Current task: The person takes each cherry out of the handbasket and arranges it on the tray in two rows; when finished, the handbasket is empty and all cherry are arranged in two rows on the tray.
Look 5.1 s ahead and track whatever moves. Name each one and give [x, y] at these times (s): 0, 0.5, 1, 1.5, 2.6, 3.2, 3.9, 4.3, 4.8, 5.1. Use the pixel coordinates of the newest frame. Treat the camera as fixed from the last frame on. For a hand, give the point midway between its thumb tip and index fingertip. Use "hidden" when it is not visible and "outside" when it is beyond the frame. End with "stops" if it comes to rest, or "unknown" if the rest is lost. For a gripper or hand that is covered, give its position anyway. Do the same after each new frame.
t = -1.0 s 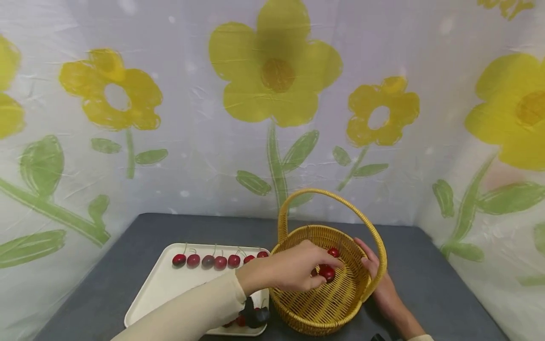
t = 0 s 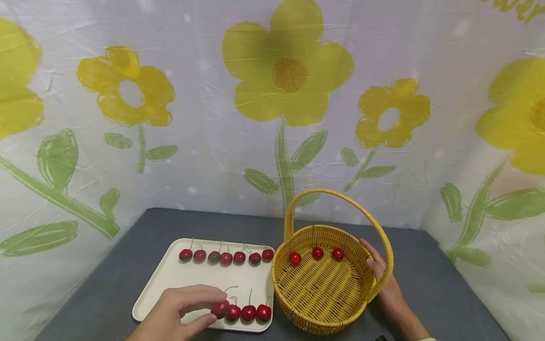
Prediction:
dark red cherry: [220, 309] [202, 308] [215, 310] [217, 311] hidden hidden hidden hidden hidden hidden
dark red cherry: [318, 253] [318, 253] [318, 253] [318, 253] [318, 253] [318, 253] hidden hidden [330, 274] [321, 292]
left hand: [220, 307] [204, 308] [215, 312] [216, 312] [307, 243] [320, 243] [316, 248] [319, 255] [329, 276] [322, 292]

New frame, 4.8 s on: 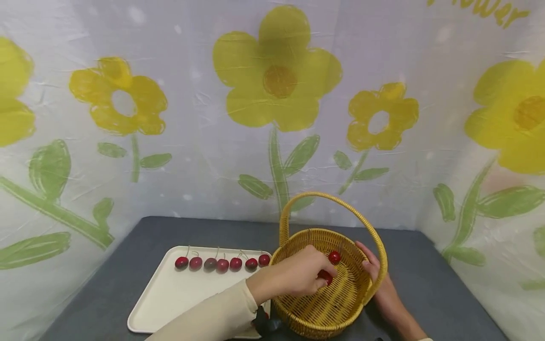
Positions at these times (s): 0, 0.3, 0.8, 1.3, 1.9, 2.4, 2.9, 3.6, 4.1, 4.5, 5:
dark red cherry: [325, 277] [316, 295] [266, 316] [210, 304] [192, 319] stops
left hand: [325, 278] [317, 295] [267, 315] [212, 304] [194, 318] [198, 321] [199, 305] [265, 262] [323, 231] [338, 230] [329, 256]

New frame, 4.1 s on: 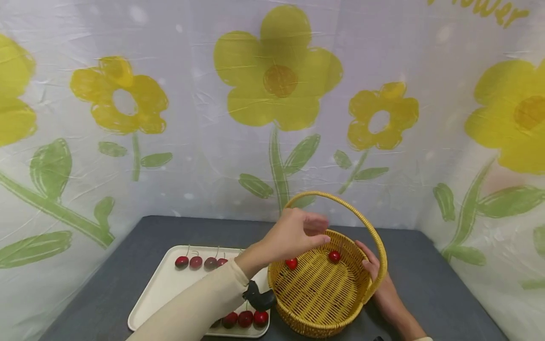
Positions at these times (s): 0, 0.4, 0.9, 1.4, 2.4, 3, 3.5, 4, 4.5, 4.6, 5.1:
dark red cherry: [334, 257] [334, 257] hidden hidden [238, 282] [174, 311] [178, 320] [181, 316] hidden hidden hidden
left hand: [323, 230] [338, 229] [329, 255] [325, 262] [237, 279] [175, 309] [178, 319] [181, 314] [219, 288] [236, 284] [292, 260]

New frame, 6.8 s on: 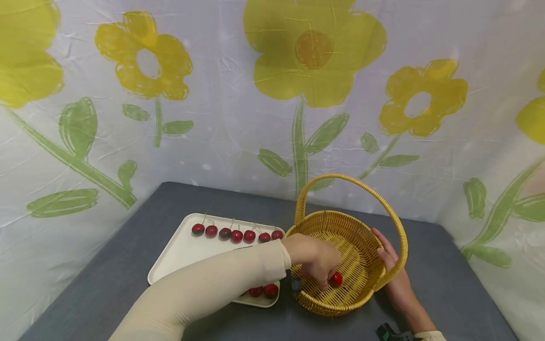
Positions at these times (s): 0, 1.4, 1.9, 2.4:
bright red cherry: [336, 279] [331, 261] [246, 242] [181, 260]
left hand: [312, 283] [331, 264] [246, 241] [183, 259]

